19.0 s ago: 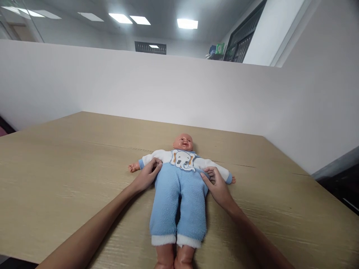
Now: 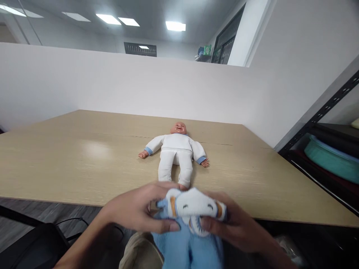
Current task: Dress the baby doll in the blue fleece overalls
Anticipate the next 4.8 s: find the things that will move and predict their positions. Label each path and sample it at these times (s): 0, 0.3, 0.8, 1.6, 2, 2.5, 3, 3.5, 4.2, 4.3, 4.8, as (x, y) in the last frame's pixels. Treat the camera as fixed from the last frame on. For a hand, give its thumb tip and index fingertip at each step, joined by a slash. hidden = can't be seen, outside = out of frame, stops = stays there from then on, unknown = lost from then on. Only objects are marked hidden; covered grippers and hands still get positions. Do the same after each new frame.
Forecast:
blue fleece overalls: (190, 235) (184, 172) (179, 149) (182, 147) (181, 139) (182, 160) (174, 185) (176, 171) (173, 185) (175, 182) (175, 169)
left hand: (175, 231)/(184, 211) (183, 153)/(187, 147) (175, 133)/(182, 130) (174, 136)/(181, 136) (169, 138)/(165, 139) (177, 162)/(178, 156) (166, 181)/(166, 174) (168, 169)/(169, 161) (163, 188)/(163, 173) (163, 182)/(161, 170) (162, 165)/(164, 157)
right hand: (201, 222)/(193, 193) (195, 172)/(183, 152) (186, 142)/(179, 136) (193, 162)/(179, 157) unknown

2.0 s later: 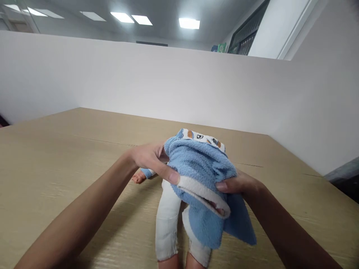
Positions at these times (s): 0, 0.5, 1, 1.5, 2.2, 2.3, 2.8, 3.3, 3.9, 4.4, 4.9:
blue fleece overalls: (203, 183) (203, 227) (182, 253) (186, 221) (181, 249) (184, 244) (184, 218) (187, 212) (194, 220) (199, 218) (203, 220)
left hand: (180, 183)/(172, 176) (194, 242)/(194, 207) (168, 246)/(170, 220) (173, 219)/(176, 198) (163, 252)/(164, 215) (164, 241)/(162, 210) (164, 208)/(168, 190) (166, 197)/(168, 175) (175, 187)/(174, 169) (199, 200)/(201, 188) (197, 213)/(202, 205)

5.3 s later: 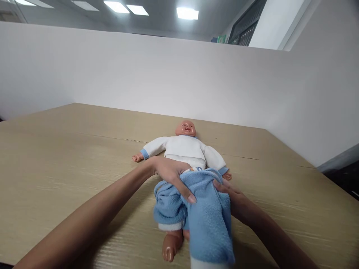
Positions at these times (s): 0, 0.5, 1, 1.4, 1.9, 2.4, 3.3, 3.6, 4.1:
blue fleece overalls: (195, 205) (197, 202) (196, 199) (193, 197) (194, 225) (192, 228) (195, 204) (195, 196) (188, 200)
left hand: (191, 206)/(196, 203) (182, 213)/(198, 205) (194, 201)/(201, 197) (195, 203)/(203, 196) (196, 219)/(209, 200) (190, 224)/(202, 193) (193, 218)/(195, 194) (184, 177)/(179, 175) (169, 183)/(174, 179)

